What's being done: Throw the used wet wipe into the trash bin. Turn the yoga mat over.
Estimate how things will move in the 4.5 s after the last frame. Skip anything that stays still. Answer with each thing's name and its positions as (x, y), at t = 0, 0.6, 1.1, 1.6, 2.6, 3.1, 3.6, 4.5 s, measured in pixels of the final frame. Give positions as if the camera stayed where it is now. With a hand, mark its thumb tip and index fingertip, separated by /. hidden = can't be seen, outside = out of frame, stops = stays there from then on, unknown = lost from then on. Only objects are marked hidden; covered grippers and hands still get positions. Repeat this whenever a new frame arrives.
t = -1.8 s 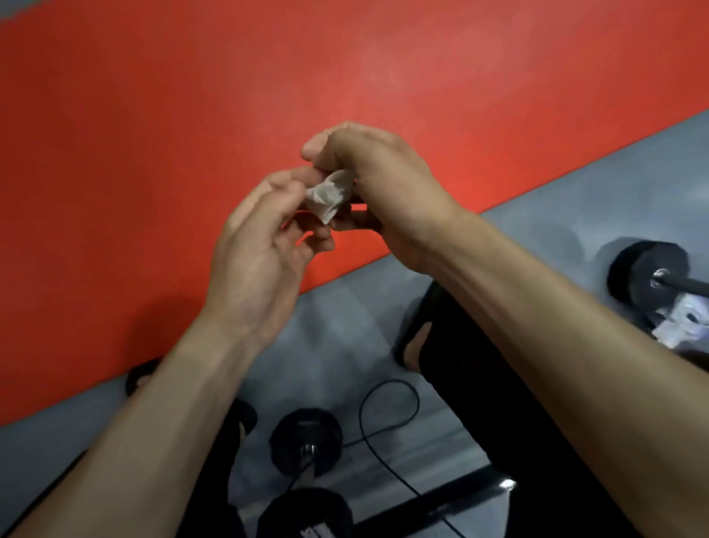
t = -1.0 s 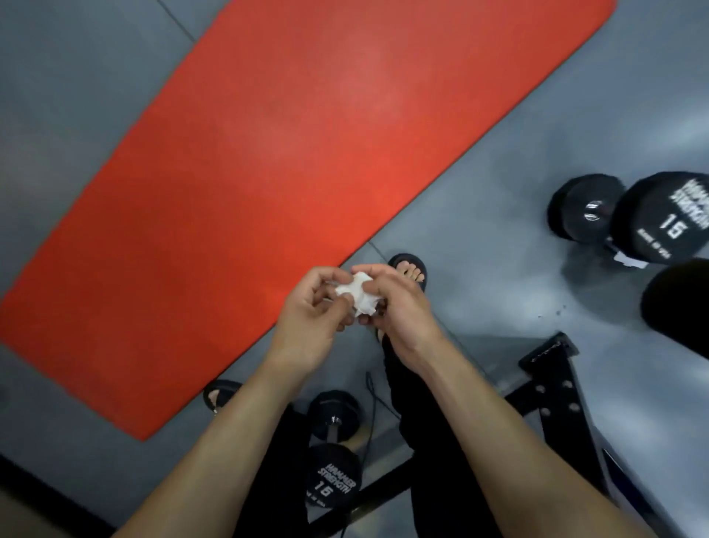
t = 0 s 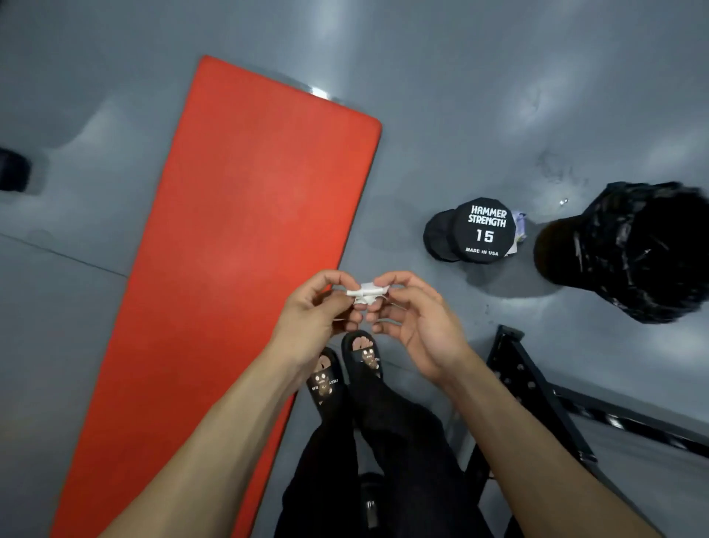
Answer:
crumpled white wet wipe: (368, 294) (568, 217) (708, 225) hidden hidden hidden hidden hidden
left hand: (352, 300)/(357, 295) (540, 228)/(566, 220) (539, 175)/(555, 172) (507, 126)/(518, 130) (272, 33)/(290, 22) outside outside (217, 38)/(220, 30)
right hand: (387, 295)/(376, 288) (565, 225)/(570, 217) outside (642, 175)/(633, 179) outside outside outside (183, 33)/(191, 37)

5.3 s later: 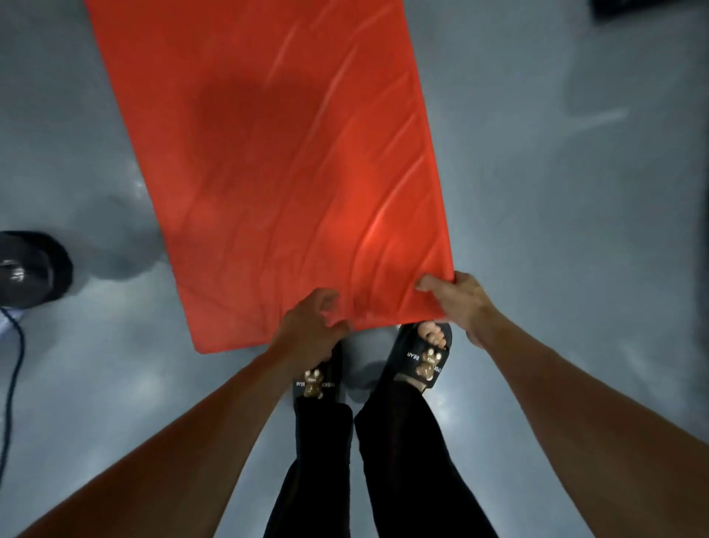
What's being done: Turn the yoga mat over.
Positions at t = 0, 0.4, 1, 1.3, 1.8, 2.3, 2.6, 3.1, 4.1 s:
red yoga mat: (282, 155) outside outside hidden hidden hidden hidden hidden hidden
left hand: (350, 324)/(340, 295) (323, 406)/(282, 216) unknown
right hand: (416, 285)/(425, 280) (324, 264)/(336, 273) unknown

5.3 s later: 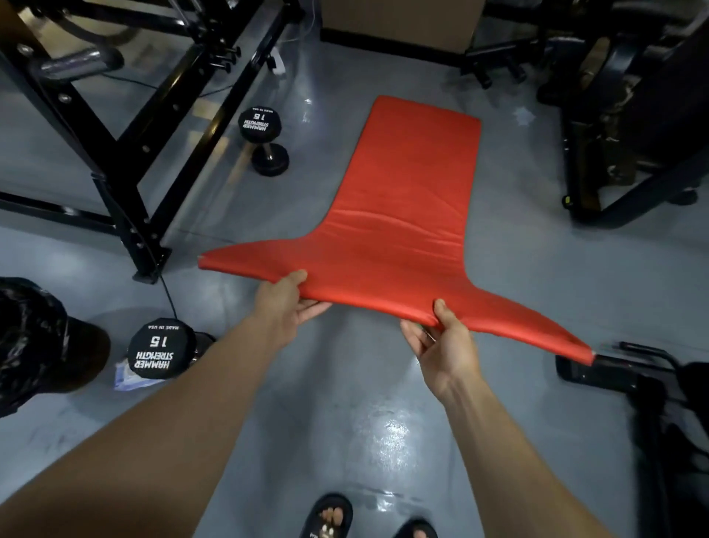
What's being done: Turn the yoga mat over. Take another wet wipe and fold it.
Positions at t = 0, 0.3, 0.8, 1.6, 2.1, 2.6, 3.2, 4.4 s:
red yoga mat: (399, 222) (394, 236) (391, 258) (390, 308) (383, 307) stops
left hand: (309, 276)/(305, 274) (322, 318)/(315, 317) (317, 375)/(312, 369) (314, 463)/(310, 467) (274, 528)/(280, 522) (259, 524)/(266, 520) (74, 474)/(79, 467) (101, 370)/(112, 370)
right hand: (428, 301)/(426, 300) (433, 344)/(429, 343) (429, 387)/(428, 385) (404, 483)/(400, 491) (396, 507)/(385, 512) outside/(365, 537) (164, 465)/(158, 468) (103, 377)/(96, 371)

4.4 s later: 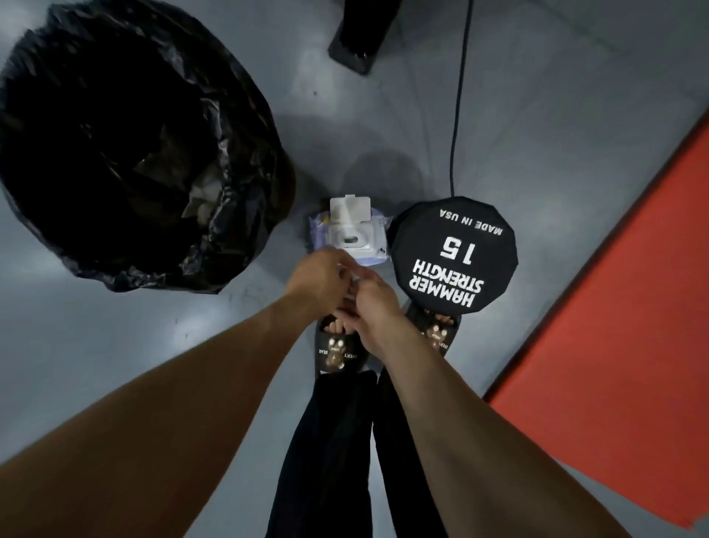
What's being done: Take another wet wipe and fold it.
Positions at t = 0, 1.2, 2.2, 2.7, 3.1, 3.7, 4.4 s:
smooth white wet wipe: hidden hidden (381, 267) (586, 446) outside outside outside
left hand: (344, 268)/(356, 267) (356, 228)/(347, 237) (382, 282)/(369, 254) (588, 399)/(550, 426) outside outside outside
right hand: (355, 287)/(341, 271) (358, 265)/(354, 256) (398, 268)/(374, 274) outside/(676, 435) outside outside outside

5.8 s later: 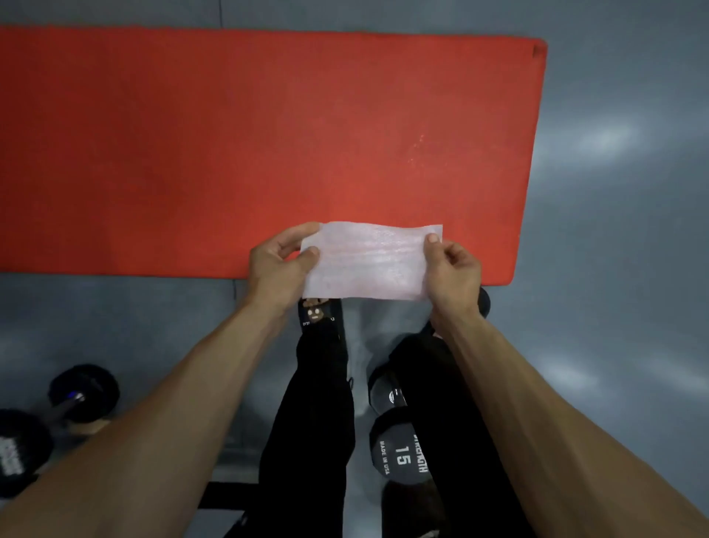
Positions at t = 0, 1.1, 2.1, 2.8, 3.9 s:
smooth white wet wipe: (371, 261) (415, 280) (484, 274) (489, 266) (467, 205)
left hand: (317, 252)/(319, 226) (386, 291)/(388, 240) (504, 330)/(471, 230) (471, 253)/(473, 263) (456, 205)/(467, 198)
right hand: (431, 236)/(425, 253) (455, 245)/(446, 266) (467, 266)/(487, 287) (505, 241)/(497, 240) (473, 200)/(466, 185)

